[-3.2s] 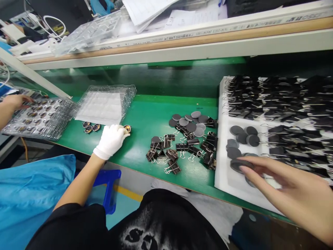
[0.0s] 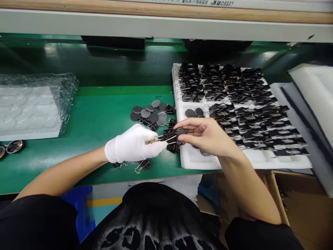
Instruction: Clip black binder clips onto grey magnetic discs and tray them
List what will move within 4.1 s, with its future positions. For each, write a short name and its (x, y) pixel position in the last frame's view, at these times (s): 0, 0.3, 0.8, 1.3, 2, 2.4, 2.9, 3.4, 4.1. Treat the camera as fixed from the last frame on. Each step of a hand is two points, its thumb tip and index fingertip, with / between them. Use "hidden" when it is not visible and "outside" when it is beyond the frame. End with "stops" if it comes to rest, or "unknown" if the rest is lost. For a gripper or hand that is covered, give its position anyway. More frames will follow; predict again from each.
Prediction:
grey magnetic disc: (181, 133) (184, 127) (180, 129) (161, 138) (171, 145) (182, 123) (181, 125) (183, 128) (177, 140)
round metal watch case: (181, 137) (180, 134) (179, 130) (160, 139) (174, 130) (182, 125) hidden hidden hidden
black binder clip: (171, 138) (174, 129) (191, 124) (175, 131) (179, 135) (194, 119) (193, 121) (195, 123) (192, 151)
black binder clip: hidden hidden hidden (158, 121) (165, 135) (169, 130) (170, 129) (172, 132) (166, 141)
left hand: (163, 143)/(143, 149) (160, 132)/(146, 142) (148, 133)/(141, 138) (148, 106)/(138, 122) (161, 144)/(138, 144) (163, 140)/(142, 144) (164, 137)/(149, 148) (165, 140)/(150, 152) (166, 128)/(156, 151)
right hand: (175, 137)/(173, 130) (180, 129)/(180, 120) (181, 128)/(183, 125) (163, 140)/(161, 124) (169, 152)/(166, 139) (184, 120)/(186, 124) (180, 125)/(181, 124) (180, 128)/(183, 125) (177, 148)/(178, 143)

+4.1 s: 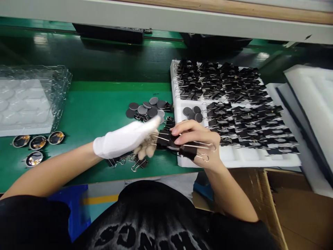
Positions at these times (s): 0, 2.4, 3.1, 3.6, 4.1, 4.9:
black binder clip: (189, 149) (264, 152) hidden hidden hidden hidden
black binder clip: (163, 139) (249, 151) hidden hidden hidden hidden
grey magnetic disc: (197, 110) (197, 110) (191, 119) (154, 109) hidden hidden
left hand: (163, 126)/(153, 149) (148, 131)/(151, 124) (105, 135)/(114, 124) (103, 107)/(110, 101) (102, 113)/(110, 108) (103, 114)/(111, 109)
right hand: (174, 146)/(175, 141) (268, 155)/(261, 147) (198, 119)/(190, 117) (160, 111)/(152, 110) (200, 132)/(200, 132) (200, 127)/(193, 128)

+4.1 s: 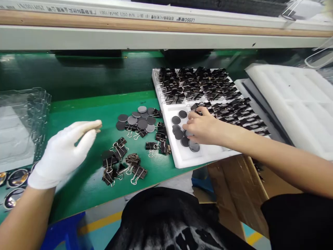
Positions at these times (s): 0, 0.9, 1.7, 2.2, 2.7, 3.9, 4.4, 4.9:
grey magnetic disc: (183, 114) (183, 114) hidden hidden (177, 150) (158, 149) (158, 143) (150, 153)
round metal watch case: (15, 199) (15, 199) (15, 199) (24, 200) (33, 201) (157, 149) (158, 145) (150, 154)
left hand: (92, 132)/(99, 124) (93, 133)/(100, 126) (94, 132)/(100, 124) (31, 184)/(0, 188) (54, 185)/(35, 187) (157, 132)/(161, 125) (126, 143)/(107, 148) (129, 133)/(116, 150)
right hand: (190, 133)/(190, 132) (189, 129)/(183, 131) (186, 118)/(180, 118) unknown

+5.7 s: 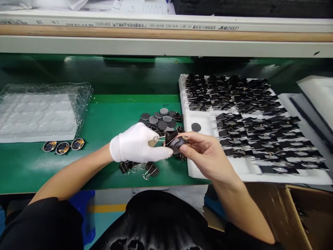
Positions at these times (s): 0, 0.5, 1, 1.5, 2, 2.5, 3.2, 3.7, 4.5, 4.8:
grey magnetic disc: (178, 144) (188, 127) (188, 131) (209, 127) (175, 142) (181, 145) (194, 146) (193, 150) hidden hidden
round metal watch case: (177, 146) (189, 130) (191, 133) (182, 137) (174, 141) (180, 145) (195, 151) hidden hidden hidden
black binder clip: (171, 138) (174, 133) (177, 134) (206, 136) (171, 152) (180, 157) (205, 148) (204, 152) hidden hidden
black binder clip: hidden hidden hidden hidden (165, 132) (170, 140) (180, 150) (182, 154) (178, 150) (180, 154)
left hand: (168, 149)/(146, 146) (166, 138)/(149, 143) (170, 139)/(154, 147) (150, 138)/(133, 137) (158, 123)/(146, 142) (170, 150)/(144, 147) (170, 154)/(154, 159) (172, 158)/(156, 165) (180, 144)/(161, 166) (182, 150)/(165, 166)
right hand: (177, 146)/(176, 137) (189, 128)/(185, 125) (186, 130)/(184, 129) (209, 120)/(202, 126) (177, 141)/(167, 132) (181, 145)/(170, 136) (191, 152)/(190, 154) (189, 159)/(195, 164) (193, 153)/(182, 152) (190, 159)/(178, 158)

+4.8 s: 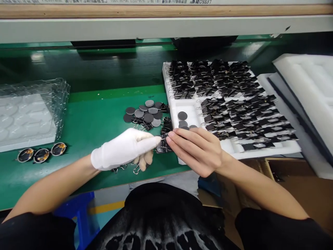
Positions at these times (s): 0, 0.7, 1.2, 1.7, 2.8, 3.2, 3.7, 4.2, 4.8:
black binder clip: hidden (188, 155) (240, 142) hidden hidden hidden hidden hidden hidden
black binder clip: (164, 144) (173, 154) (226, 142) hidden hidden hidden hidden hidden hidden
grey magnetic disc: hidden (191, 140) (191, 140) (191, 140) (191, 140) (191, 144) (164, 140) (162, 134) (175, 129)
round metal watch case: (58, 149) (58, 149) hidden hidden (71, 153) (97, 147) (128, 131) (161, 136) (173, 130)
right hand: (175, 148)/(163, 148) (179, 162)/(174, 146) (232, 144)/(229, 142) (220, 147)/(217, 143) (199, 138)/(197, 131) (192, 148)/(193, 140) (168, 147)/(167, 131) (164, 128)/(162, 122) (175, 121)/(174, 129)

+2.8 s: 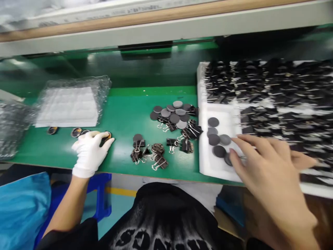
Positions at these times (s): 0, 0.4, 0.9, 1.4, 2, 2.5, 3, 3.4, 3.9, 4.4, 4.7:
grey magnetic disc: (219, 151) (218, 154) (190, 142) (189, 136) (205, 133) (202, 136) (199, 149) (210, 145) (210, 132) (222, 132) (203, 149)
round metal watch case: (106, 136) (125, 135) (158, 127) (191, 137) (205, 134) (206, 137) (203, 149) (213, 144) (215, 132) (209, 142) (206, 148)
black binder clip: hidden hidden hidden hidden hidden (174, 128) (195, 137) (195, 133) (198, 135) (219, 145) (206, 161)
black binder clip: hidden hidden hidden hidden hidden hidden hidden hidden hidden (189, 133) (197, 134)
left hand: (112, 138)/(108, 134) (131, 138)/(126, 129) (159, 135)/(161, 101) (191, 142)/(206, 116) (182, 152)/(170, 137) (173, 124)/(157, 129) (185, 142)/(163, 141) (185, 140)/(163, 138) (189, 140)/(168, 144) (185, 138)/(170, 143) (190, 132)/(174, 144)
right hand: (233, 150)/(231, 140) (220, 158)/(222, 150) (194, 150)/(197, 133) (194, 130)/(192, 123) (209, 125)/(205, 133) (202, 137)/(201, 132) (196, 154)/(195, 145) (210, 145)/(211, 136) (211, 134)/(210, 127) (227, 133)/(212, 131) (208, 146)/(194, 144)

